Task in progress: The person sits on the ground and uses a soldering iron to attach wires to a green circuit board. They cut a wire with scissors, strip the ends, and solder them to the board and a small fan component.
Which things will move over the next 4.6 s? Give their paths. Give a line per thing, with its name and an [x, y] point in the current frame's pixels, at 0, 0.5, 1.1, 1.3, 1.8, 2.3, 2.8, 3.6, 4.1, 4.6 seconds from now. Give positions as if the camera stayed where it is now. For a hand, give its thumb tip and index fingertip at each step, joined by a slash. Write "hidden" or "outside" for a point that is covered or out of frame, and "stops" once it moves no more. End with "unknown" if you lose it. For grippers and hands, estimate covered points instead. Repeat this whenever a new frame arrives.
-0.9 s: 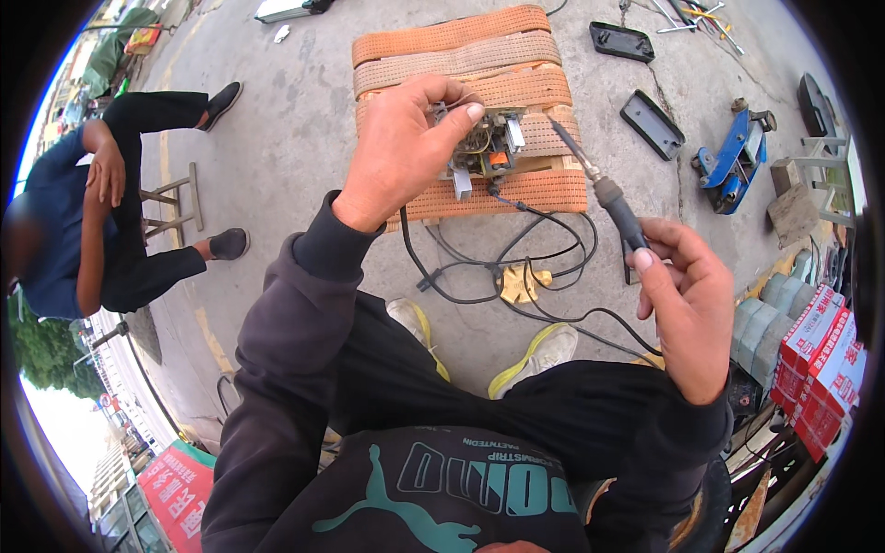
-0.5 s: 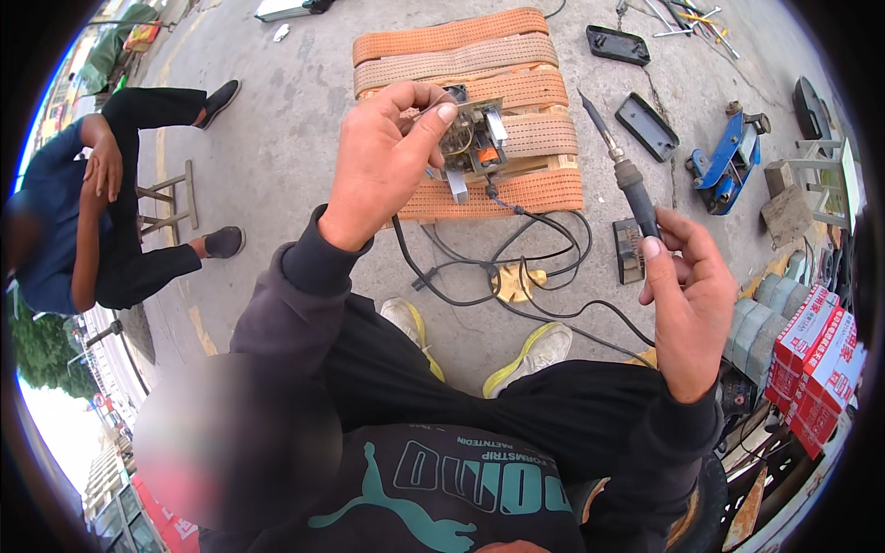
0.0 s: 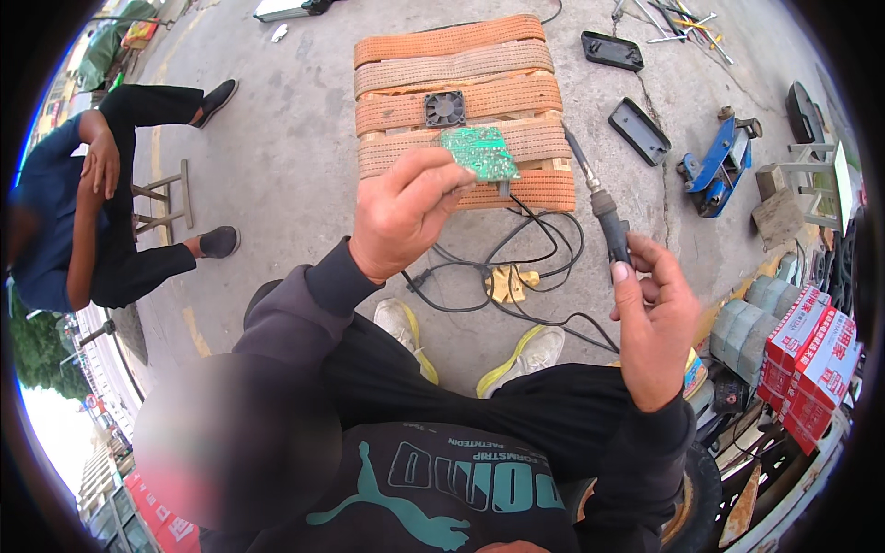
green circuit board: [478, 153] [489, 194] stops
soldering iron: [604, 206] [561, 317] [543, 319] stops
left hand: [457, 187]/[465, 172] [455, 261]/[481, 251] [460, 261]/[481, 249] [460, 262]/[483, 249] stops
right hand: [619, 271]/[628, 243] [564, 373]/[580, 341] [548, 370]/[562, 340] [548, 370]/[562, 339] [547, 363]/[559, 334] [550, 364]/[558, 336] stops

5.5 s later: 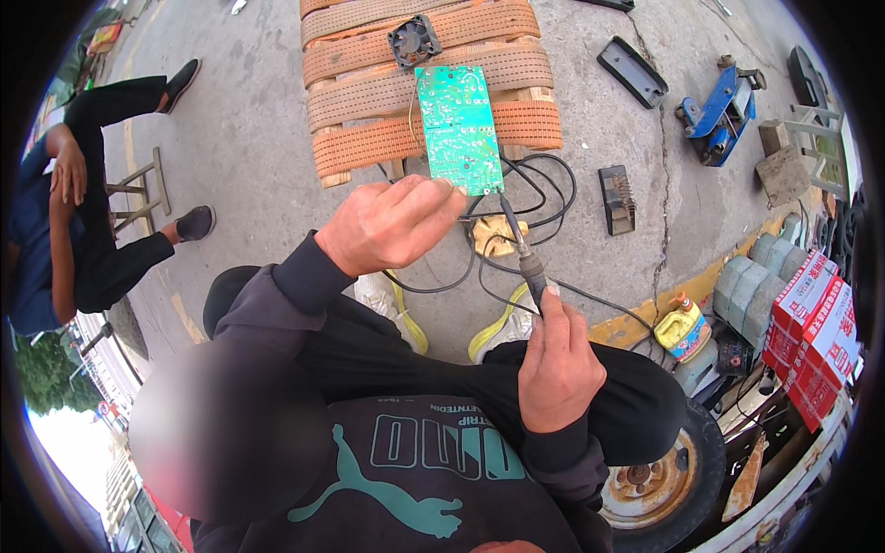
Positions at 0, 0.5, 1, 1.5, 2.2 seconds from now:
right hand: [547, 325]/[550, 290] [548, 318]/[555, 289] [561, 318]/[570, 286] [551, 322]/[555, 293] [551, 323]/[560, 292]

